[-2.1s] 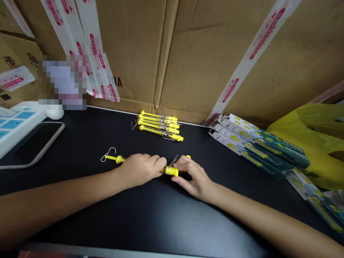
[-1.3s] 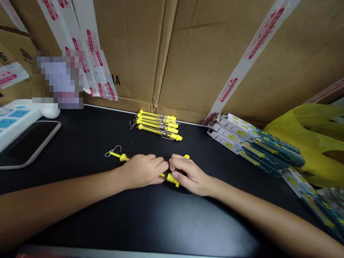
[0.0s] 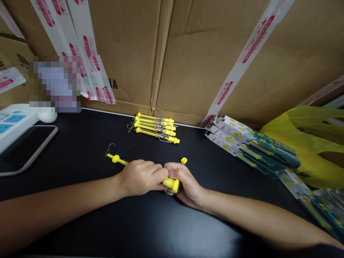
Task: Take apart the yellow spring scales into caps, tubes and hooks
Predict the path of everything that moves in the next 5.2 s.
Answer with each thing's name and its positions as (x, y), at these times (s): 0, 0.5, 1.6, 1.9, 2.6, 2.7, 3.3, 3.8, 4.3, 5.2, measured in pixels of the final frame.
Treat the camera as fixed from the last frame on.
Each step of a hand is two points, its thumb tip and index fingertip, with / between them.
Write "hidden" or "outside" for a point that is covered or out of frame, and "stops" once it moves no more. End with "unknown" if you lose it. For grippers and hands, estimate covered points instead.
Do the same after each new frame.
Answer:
yellow spring scale rod with spring: (135, 168) (130, 160) (128, 161) (126, 163) (127, 161) (126, 162) (126, 160) (124, 160) (123, 161) (132, 163)
large yellow end cap: (171, 184) hidden outside outside (167, 243) (161, 236) (199, 154) (197, 157) (195, 157) (189, 152)
metal wire loop handle: (169, 192) hidden (166, 154) (156, 153) (131, 147) stops
metal S-shaped hook: (110, 148) (110, 146) (109, 144) (106, 147) (106, 147) (106, 147) (104, 147) (103, 148) (102, 149) (103, 153)
left hand: (172, 185)/(159, 177) (167, 172)/(155, 169) (162, 176)/(161, 168) (163, 180)/(163, 170) (157, 176)/(165, 164) (157, 176)/(164, 164) (159, 169)/(160, 161) (162, 173)/(155, 156) (160, 172)/(147, 160) (152, 167)/(151, 165)
right hand: (166, 175)/(175, 179) (171, 154)/(179, 167) (169, 147)/(171, 155) (156, 146)/(157, 149) (174, 254)/(170, 241) (174, 253)/(165, 224) (197, 158)/(197, 154) (198, 160)/(200, 158) (194, 160)/(190, 153) (185, 153)/(181, 148)

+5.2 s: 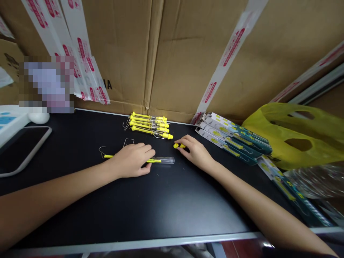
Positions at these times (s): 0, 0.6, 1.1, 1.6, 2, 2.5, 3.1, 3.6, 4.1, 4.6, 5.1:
yellow spring scale rod with spring: (130, 158) (134, 160) (134, 159) (128, 156) (144, 163) (146, 158) (146, 154) (145, 154) (146, 155) (149, 157) (154, 156)
clear plastic tube: (155, 160) (161, 161) (160, 162) (159, 161) (160, 163) (164, 162) (161, 155) (158, 156) (158, 155) (168, 156) (188, 146)
short flat yellow adjuster stem: (153, 161) (158, 162) (158, 162) (158, 161) (173, 163) (174, 165) (175, 156) (171, 159) (171, 157) (179, 156) (184, 149)
left hand: (149, 162)/(148, 160) (156, 165)/(155, 160) (156, 166)/(155, 158) (113, 154)/(115, 155) (133, 166)/(148, 157) (156, 162)/(158, 158) (154, 157)/(156, 153) (153, 157)/(155, 154) (153, 159)/(156, 153) (155, 160)/(159, 153) (155, 161)/(155, 159)
right hand: (179, 148)/(174, 143) (183, 153)/(175, 150) (185, 148)/(186, 145) (176, 165)/(177, 157) (175, 166)/(173, 162) (173, 170)/(173, 159) (182, 158)/(182, 157) (183, 153)/(181, 152) (184, 156)/(178, 153) (182, 159)/(178, 156) (207, 140)/(204, 142)

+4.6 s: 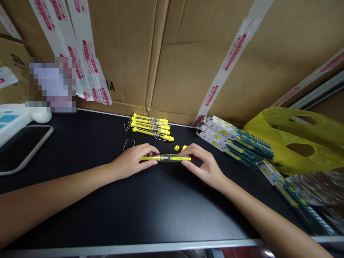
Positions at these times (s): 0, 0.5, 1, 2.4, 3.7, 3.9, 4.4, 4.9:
yellow spring scale rod with spring: (149, 158) (155, 158) (156, 160) (155, 162) (143, 168) stops
clear plastic tube: (169, 158) (189, 148) (213, 129) (195, 134) stops
short flat yellow adjuster stem: (180, 158) (185, 151) (171, 172) (175, 165) (167, 174) (166, 175) (167, 177) (169, 183)
left hand: (156, 162)/(159, 155) (156, 163)/(155, 160) (154, 162)/(153, 163) (152, 162)/(153, 161) (162, 175)/(160, 174) (161, 176)/(160, 176) (160, 176)/(158, 177) (162, 184)/(160, 181)
right hand: (183, 161)/(179, 158) (208, 143)/(205, 144) (235, 124)/(236, 126) (175, 169)/(175, 169) (168, 178)/(167, 178) (168, 178)/(171, 184) (169, 175)/(168, 185) (169, 179)/(171, 193)

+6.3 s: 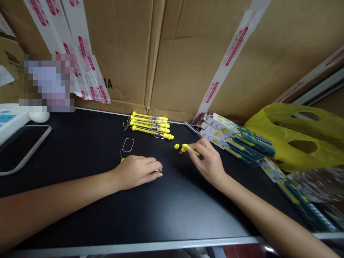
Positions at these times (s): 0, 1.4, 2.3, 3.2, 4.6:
yellow spring scale rod with spring: (141, 166) (142, 167) (169, 168) (156, 153) (146, 164)
short flat yellow adjuster stem: (192, 149) (168, 149) stops
metal S-shaped hook: (121, 154) (121, 153) hidden (178, 157) (165, 170)
left hand: (160, 173)/(157, 172) (161, 179)/(157, 175) (156, 179)/(163, 181) (154, 157)/(155, 156) (156, 164)/(159, 164)
right hand: (189, 150)/(185, 151) (173, 151)/(174, 149) (174, 166)/(175, 168) (175, 162)/(180, 167) (166, 183)/(166, 183)

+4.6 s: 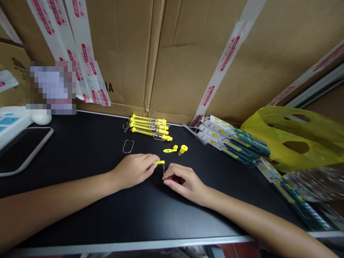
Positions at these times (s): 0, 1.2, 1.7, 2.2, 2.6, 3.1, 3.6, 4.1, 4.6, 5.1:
yellow spring scale rod with spring: (146, 165) (147, 169) (149, 171) (148, 173) (148, 172) (148, 174) (148, 172) stops
left hand: (155, 165)/(158, 164) (159, 174)/(168, 162) (161, 175)/(169, 162) (158, 174)/(169, 160) (156, 173)/(167, 160) (158, 174)/(165, 163) (155, 170)/(164, 161) (156, 174)/(169, 162) (157, 173)/(167, 162) (160, 171)/(164, 161)
right hand: (165, 182)/(165, 183) (168, 169)/(163, 165) (163, 182)/(171, 184) (161, 178)/(168, 187) (161, 177)/(170, 186) (161, 181)/(171, 186) (161, 175)/(169, 183) (162, 178)/(173, 184) (161, 178)/(174, 184) (164, 175)/(173, 184)

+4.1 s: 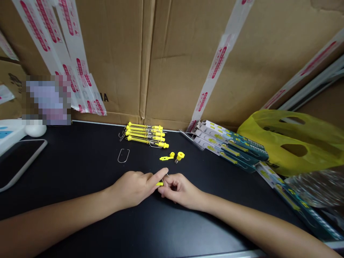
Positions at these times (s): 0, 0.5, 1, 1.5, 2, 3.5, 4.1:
left hand: (153, 184)/(165, 171) (153, 183)/(164, 172) (156, 181)/(160, 170) (155, 180)/(149, 186) stops

